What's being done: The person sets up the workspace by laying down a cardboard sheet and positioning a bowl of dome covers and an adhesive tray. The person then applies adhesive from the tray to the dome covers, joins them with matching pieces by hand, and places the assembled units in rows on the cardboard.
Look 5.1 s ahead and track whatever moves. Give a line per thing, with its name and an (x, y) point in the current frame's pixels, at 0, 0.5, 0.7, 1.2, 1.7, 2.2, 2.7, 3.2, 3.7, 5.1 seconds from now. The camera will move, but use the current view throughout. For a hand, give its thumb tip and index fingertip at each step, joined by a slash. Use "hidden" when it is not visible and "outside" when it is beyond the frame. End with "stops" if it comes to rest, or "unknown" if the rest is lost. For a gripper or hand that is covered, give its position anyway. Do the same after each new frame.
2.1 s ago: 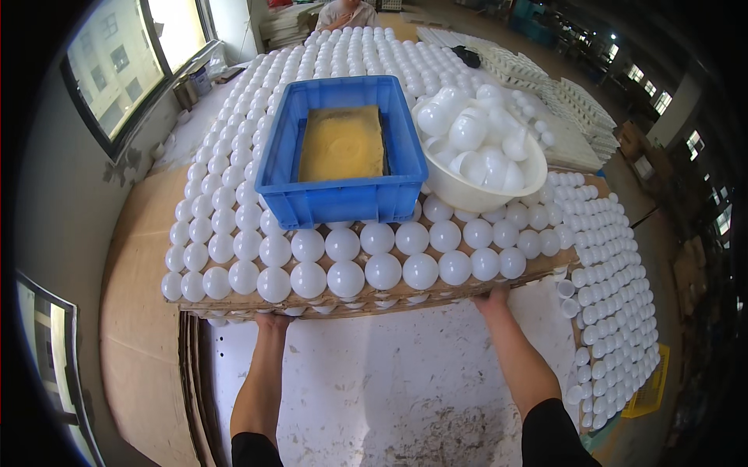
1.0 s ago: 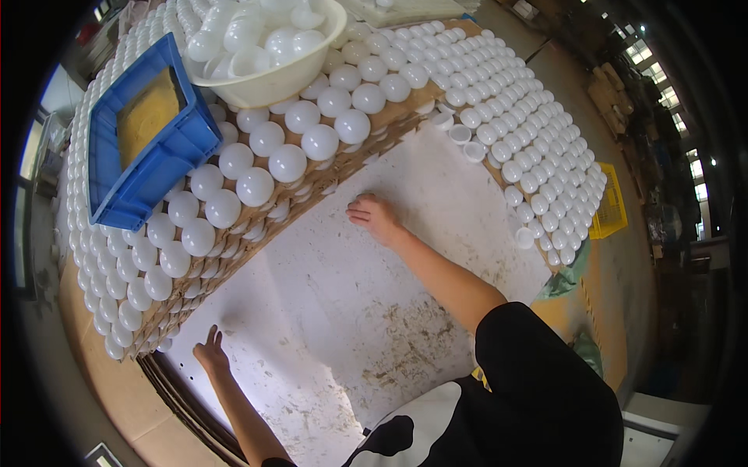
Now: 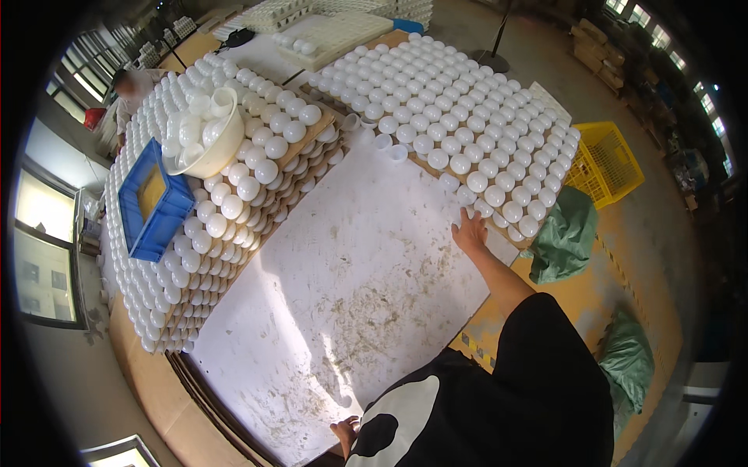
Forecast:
large creased cardboard sheet: (164, 403) (164, 403) (164, 403) (164, 403) (164, 403) (164, 403) (164, 403) (164, 403) (164, 403) (181, 437)
white dome cover: (465, 215) (436, 101) (408, 86) (376, 59) (376, 59) (376, 59) (376, 59) (376, 59) (376, 59) hidden
white dome cover: (397, 153) (397, 153) (397, 153) (398, 159) (379, 107) (390, 115) (390, 115) (390, 115) (390, 115) hidden
white dome cover: (382, 142) (382, 142) (382, 142) (382, 142) (382, 142) (392, 154) (416, 78) (421, 97) (421, 97) hidden
white dome cover: (365, 137) (365, 137) (365, 137) (365, 137) (365, 137) (371, 148) (401, 70) (393, 80) (393, 80) hidden
white dome cover: (351, 123) (351, 123) (351, 123) (351, 123) (351, 123) (351, 123) (351, 123) (348, 125) (354, 151) hidden
left hand: (337, 422)/(331, 422) (367, 413)/(371, 413) (368, 414)/(372, 417) (365, 420)/(367, 424) (342, 412)/(336, 415) (348, 405)/(343, 404) (347, 398)/(341, 398) (344, 403)/(339, 403) (350, 397)/(344, 397) (250, 461)/(249, 461)
right hand: (454, 227)/(464, 208) (426, 109)/(441, 106) (400, 103)/(413, 100) (394, 182)/(399, 174) (373, 112)/(379, 89) (377, 162)/(374, 156) (396, 80)/(397, 73) (354, 139)/(348, 130) (368, 158)/(364, 156) (368, 349)/(369, 338)

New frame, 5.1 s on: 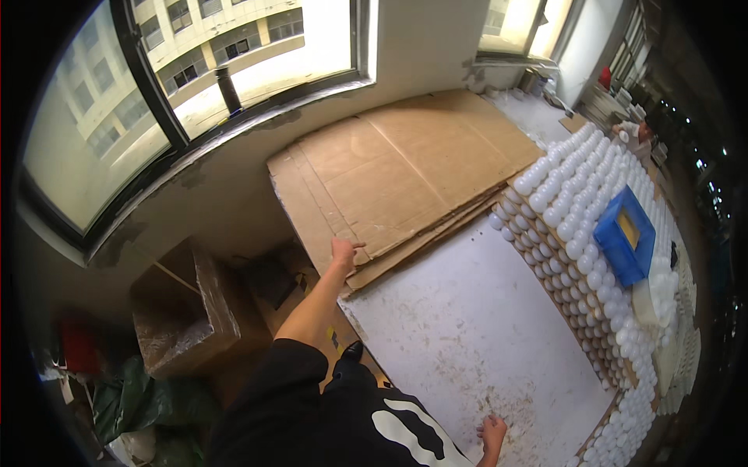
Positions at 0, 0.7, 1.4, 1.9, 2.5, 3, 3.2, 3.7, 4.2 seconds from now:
large creased cardboard sheet: (403, 167) (393, 147) (372, 175) (350, 209) (397, 304) outside outside (476, 421) (475, 372)
left hand: (346, 241)/(342, 236) (382, 223)/(379, 227) (277, 315)/(275, 325) (184, 331)/(185, 309) (128, 290)/(139, 273) (108, 326)/(149, 331) (145, 372)/(212, 353) (337, 292)/(325, 297) (343, 290)/(339, 287)
right hand: (485, 418)/(488, 415) (453, 406)/(459, 399) (426, 321)/(421, 326) (405, 261)/(405, 273) (411, 309)/(406, 296) outside outside outside (438, 443)/(437, 444)

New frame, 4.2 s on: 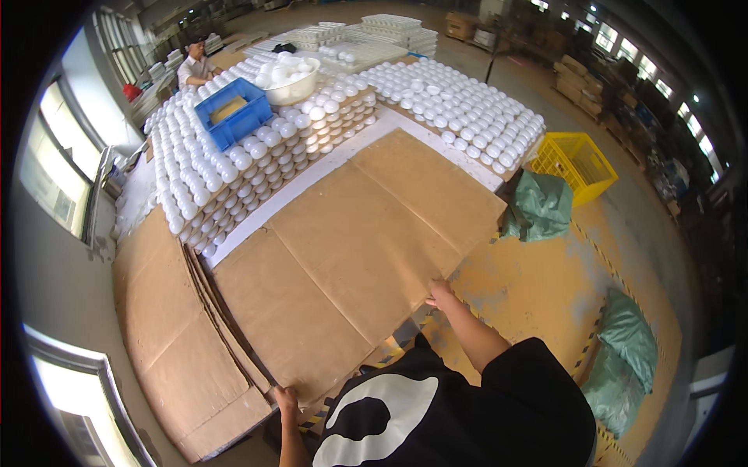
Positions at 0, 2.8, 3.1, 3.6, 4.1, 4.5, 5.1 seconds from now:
white bowl of dome covers: (288, 78) (289, 75) (301, 69) (361, 121) (408, 205) (415, 197) (415, 197)
large creased cardboard sheet: (351, 257) (333, 258) (333, 258) (333, 258) (338, 246) (347, 241) (353, 227)
left hand: (287, 389)/(285, 393) (326, 326)/(324, 333) (325, 321)/(322, 326) (315, 313)/(312, 315) (261, 345)/(257, 345) (259, 345)/(258, 348) (255, 345)/(259, 348)
right hand: (427, 279)/(431, 279) (304, 79)/(308, 80) (322, 80)/(324, 79) (411, 141)/(406, 142) (457, 219)/(450, 219) (470, 214)/(467, 225) (451, 239)/(453, 245)

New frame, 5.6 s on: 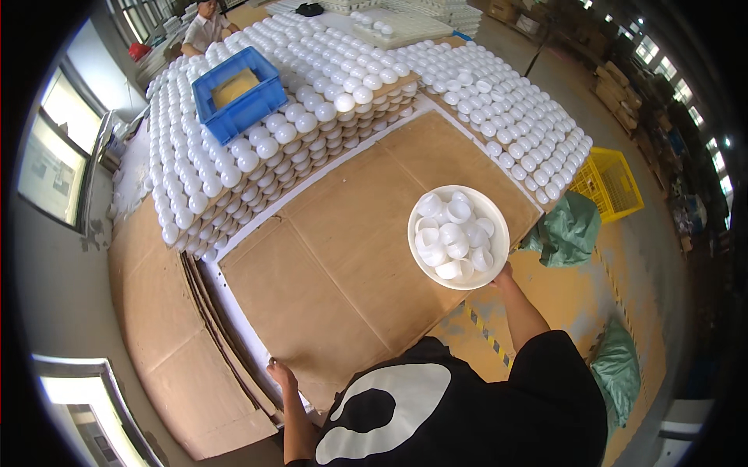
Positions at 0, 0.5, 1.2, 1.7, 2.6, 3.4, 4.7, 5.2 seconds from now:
blue plastic tray with yellow sponge: (238, 93) (238, 93) (238, 93) (232, 96) (184, 338) (191, 395) (200, 385) (207, 379)
white bowl of dome covers: (458, 236) (458, 236) (458, 236) (458, 236) (458, 236) (458, 236) (455, 239) (412, 249)
left hand: (276, 361)/(273, 357) (283, 353)/(279, 349) (324, 353)/(319, 355) (329, 352)/(327, 353) (308, 374)/(310, 372) (229, 439)/(229, 433) (244, 398)/(245, 400) (255, 402)/(256, 405)
right hand: (488, 254)/(489, 260) (494, 255)/(496, 262) (283, 118)/(291, 128) (247, 91)/(248, 99) (208, 330)/(218, 328) (236, 400)/(237, 380) (464, 265)/(456, 273) (449, 276)/(448, 274)

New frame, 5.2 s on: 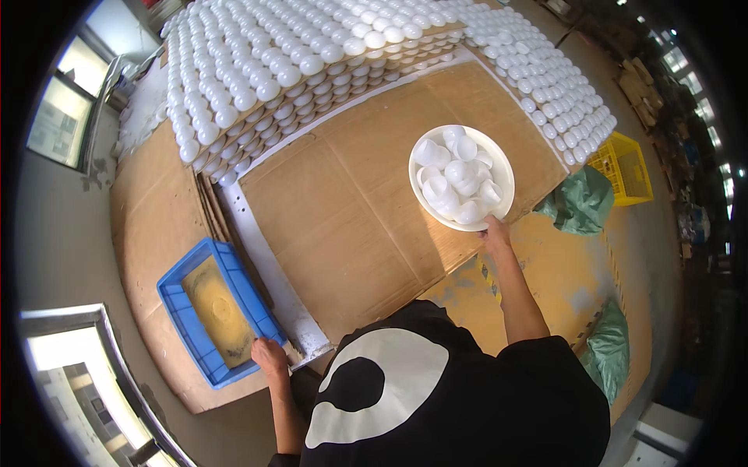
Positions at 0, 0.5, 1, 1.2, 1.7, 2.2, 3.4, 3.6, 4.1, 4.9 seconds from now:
white bowl of dome covers: (462, 177) (424, 179) stops
large creased cardboard sheet: (392, 187) (392, 187) (402, 183) (400, 185) (395, 196) (374, 197) stops
nested bunch of white dome covers: hidden hidden hidden hidden (422, 189) (412, 188) (367, 296) (364, 319) (319, 368) (277, 398)
white dome cover: hidden hidden hidden hidden hidden hidden hidden hidden (299, 374) (205, 324)
left hand: (268, 340)/(268, 344) (299, 337)/(294, 322) (312, 325)/(317, 328) (310, 326)/(316, 329) (319, 329)/(321, 334) (318, 328)/(321, 329) (344, 308)/(351, 282) (336, 333)/(345, 306) (294, 395)/(292, 362) (243, 411)/(243, 405)
right hand: (485, 215)/(483, 214) (499, 210)/(496, 211) (481, 246)/(481, 248) (470, 255)/(470, 257) (468, 243)/(473, 246) (408, 199)/(423, 181) (386, 296)/(361, 286) (373, 317)/(351, 303) (305, 369)/(303, 355) (221, 323)/(206, 299)

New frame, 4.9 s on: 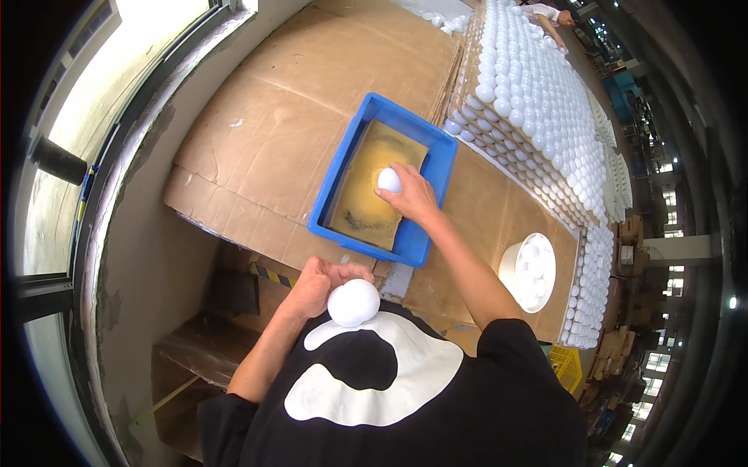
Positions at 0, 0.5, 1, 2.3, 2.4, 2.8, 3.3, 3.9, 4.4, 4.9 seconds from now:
nested bunch of white dome covers: (353, 302) (345, 299) (372, 299) (396, 303) (398, 302) (395, 303) (392, 307) (380, 297) (364, 293) (371, 294)
white dome cover: (390, 181) (379, 180) (377, 181) (466, 148) (461, 149) stops
left hand: (338, 286)/(356, 282) (326, 279)/(342, 277) (365, 285)/(386, 281) (421, 263)/(408, 288) (422, 262)/(409, 287) (419, 263)/(411, 284) (410, 267)/(407, 289) (411, 271)/(396, 286) (393, 283)/(390, 278) (396, 286)/(397, 273)
right hand: (382, 194)/(394, 165) (380, 193)/(381, 169) (375, 193)/(378, 171) (461, 151)/(470, 143) (457, 154)/(466, 144) (463, 150)/(469, 146) (453, 150)/(462, 140) (449, 260)/(461, 252) (448, 266)/(458, 259) (444, 269)/(457, 259)

